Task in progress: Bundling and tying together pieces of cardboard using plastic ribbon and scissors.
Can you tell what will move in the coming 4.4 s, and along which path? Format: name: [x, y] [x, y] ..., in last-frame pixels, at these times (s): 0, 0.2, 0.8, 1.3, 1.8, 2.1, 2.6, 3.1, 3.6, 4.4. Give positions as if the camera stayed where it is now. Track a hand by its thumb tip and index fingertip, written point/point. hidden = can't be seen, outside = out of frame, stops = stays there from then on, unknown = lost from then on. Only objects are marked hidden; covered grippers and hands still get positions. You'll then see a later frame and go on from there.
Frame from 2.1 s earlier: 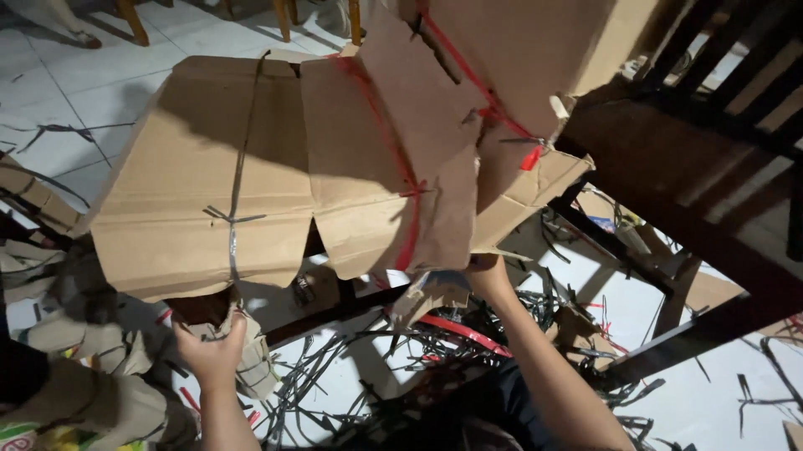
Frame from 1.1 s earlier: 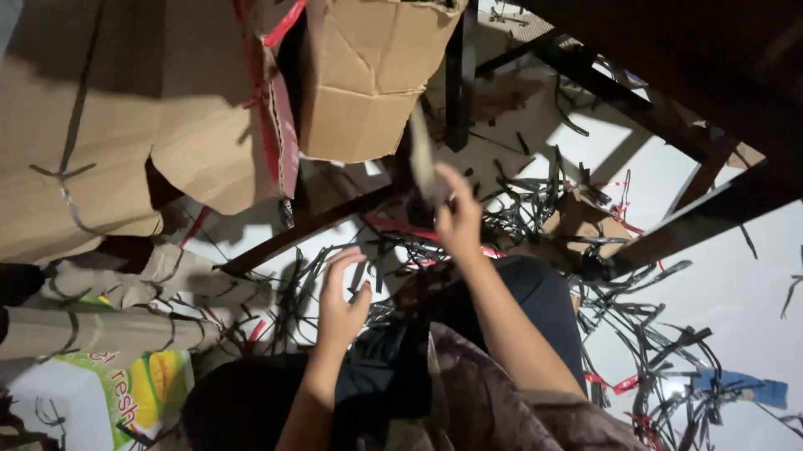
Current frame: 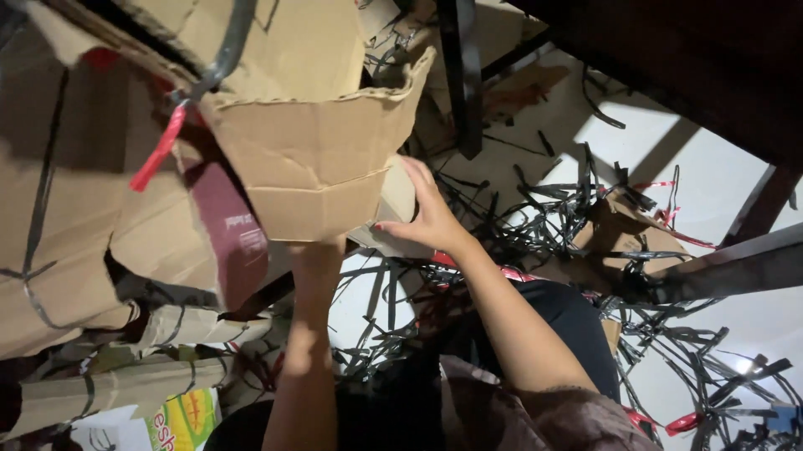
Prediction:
small folded cardboard piece with yellow and blue print: [394, 207] [390, 202] [386, 189] [394, 195] [395, 199] [398, 198] [406, 188] [397, 205] [385, 191] [401, 182]
left hand: [343, 227]/[338, 216] [346, 219]/[345, 215] [364, 233]/[351, 208] [310, 243]/[324, 221] [345, 180]/[358, 178] [347, 178]/[369, 179] [387, 217]/[360, 203] [381, 216]/[378, 208] [378, 210]/[367, 204] [391, 186]/[367, 199]
right hand: [376, 228]/[396, 158] [379, 227]/[395, 161] [373, 224]/[405, 158] [376, 231]/[403, 167] [378, 231]/[408, 164] [381, 230]/[409, 166] [387, 221]/[420, 171] [381, 226]/[398, 151] [372, 225]/[395, 161] [418, 241]/[425, 197]

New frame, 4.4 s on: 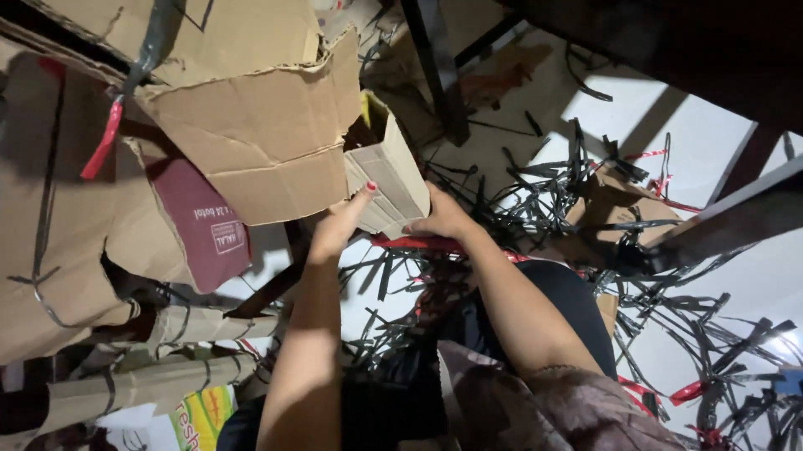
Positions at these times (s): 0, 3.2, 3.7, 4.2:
small folded cardboard piece with yellow and blue print: [386, 175] [382, 174] [383, 173] [398, 201]
left hand: [374, 180]/[355, 195] [402, 175]/[367, 151] [398, 184]/[369, 161] [395, 164]/[367, 144]

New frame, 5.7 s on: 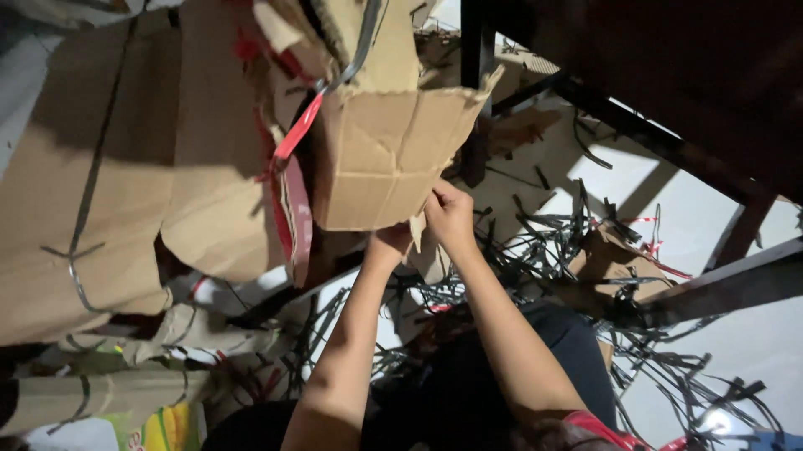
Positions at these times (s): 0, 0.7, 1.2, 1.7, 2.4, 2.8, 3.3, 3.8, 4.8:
small folded cardboard piece with yellow and blue print: [427, 244] [413, 218] [431, 226] [439, 213] [450, 196] [460, 204] [442, 210] [444, 219] [431, 224]
red plastic ribbon: [433, 197] [424, 201] [425, 191] [425, 156] [425, 154] [432, 159] [433, 160] [420, 164] [432, 81]
left hand: [414, 212]/[410, 199] [393, 239]/[390, 220] [433, 226]/[405, 185] [402, 213]/[382, 182] [359, 223]/[343, 199] [358, 222]/[343, 201] [362, 224]/[346, 204] [352, 232]/[337, 213] [335, 251]/[320, 239]
right hand: [426, 186]/[421, 178] [409, 224]/[417, 175] [412, 217]/[414, 161] [385, 195]/[415, 167] [402, 185]/[410, 149] [408, 185]/[442, 169] [394, 180]/[424, 162] [389, 187]/[416, 174] [425, 171]/[412, 170]

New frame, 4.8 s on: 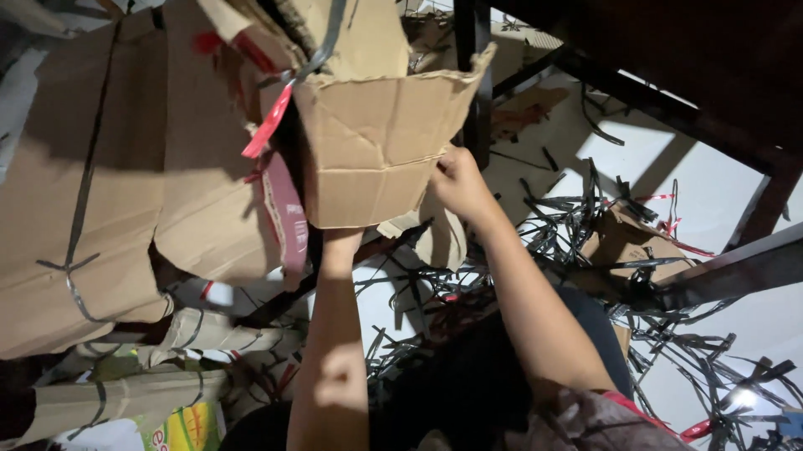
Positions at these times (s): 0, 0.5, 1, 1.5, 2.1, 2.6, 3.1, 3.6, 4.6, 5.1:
red plastic ribbon: [427, 77] [432, 27] [423, 229] [371, 208] [401, 214] [430, 176] [424, 177] [419, 186] [421, 198] [461, 142]
left hand: [339, 257]/[324, 245] [381, 167]/[364, 160] [379, 179]/[362, 175] [383, 204]/[366, 207] [429, 200]/[418, 199] [426, 179]/[409, 179] [415, 194]/[427, 183] [417, 190]/[413, 188] [418, 213]/[418, 212] [387, 213]/[361, 191]
right hand: [424, 172]/[411, 172] [428, 123]/[419, 116] [414, 173]/[410, 160] [382, 192]/[402, 188] [416, 190]/[414, 180] [440, 206]/[444, 209] [437, 202]/[429, 187] [435, 198]/[429, 197] [422, 189]/[432, 163] [465, 135]/[462, 145]

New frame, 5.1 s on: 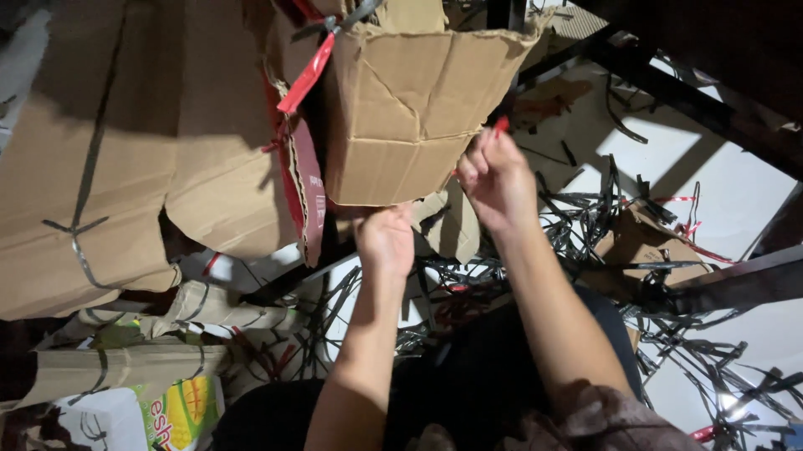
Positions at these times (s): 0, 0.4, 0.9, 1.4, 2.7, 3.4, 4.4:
red plastic ribbon: [483, 140] [366, 208] [442, 169] [432, 188] [431, 193] [464, 159] [450, 157]
left hand: [399, 208]/[375, 184] [391, 215]/[365, 188] [443, 200]/[447, 192] [435, 184]/[432, 181] [414, 195]/[425, 200] [400, 189]/[384, 171] [387, 340]/[390, 334]
right hand: [489, 133]/[486, 144] [484, 130]/[470, 131] [446, 205]/[440, 197] [443, 188]/[445, 183] [474, 179]/[469, 181] [495, 101]/[507, 128] [463, 286]/[465, 282]

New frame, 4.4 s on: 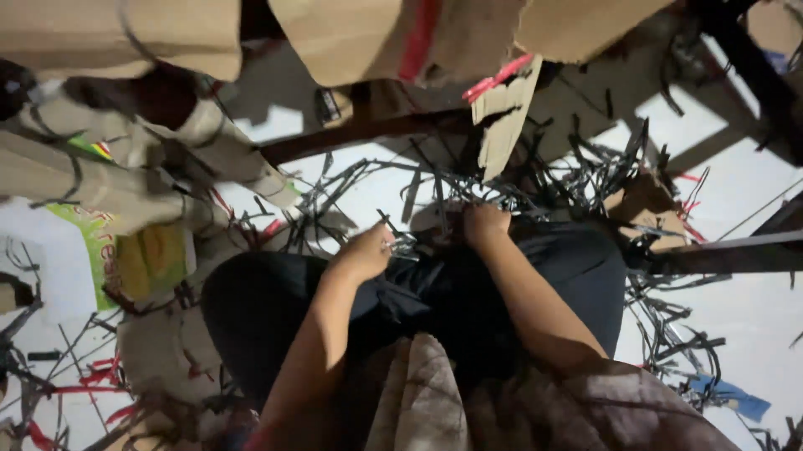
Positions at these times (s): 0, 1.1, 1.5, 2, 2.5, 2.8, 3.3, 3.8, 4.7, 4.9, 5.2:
red plastic ribbon: [497, 78] [496, 59] [567, 15] [576, 11] outside outside [543, 81] [568, 69] [489, 79] [487, 76] [505, 85]
red-handled scissors: [457, 208] [449, 197] [558, 203] [538, 127] [542, 129] [577, 144] [550, 161] [557, 139] [557, 197] [542, 204] [542, 204]
left hand: [386, 249]/[389, 245] [493, 73]/[499, 87] [470, 89]/[472, 87] [479, 92]/[479, 109] [474, 108]/[466, 127] [541, 98]/[519, 84] [522, 112]/[550, 107] [536, 103]/[546, 122] [522, 69]/[503, 52] [517, 65]/[496, 52] [530, 66]/[512, 79]
right hand: [468, 219]/[469, 217] [423, 216]/[432, 211] [537, 232]/[535, 217] [527, 149]/[525, 165] [517, 144]/[541, 154] [551, 157]/[562, 166] [569, 147]/[533, 196] [568, 125]/[534, 169] [554, 213]/[562, 200] [545, 165]/[557, 158] [551, 44]/[573, 27]

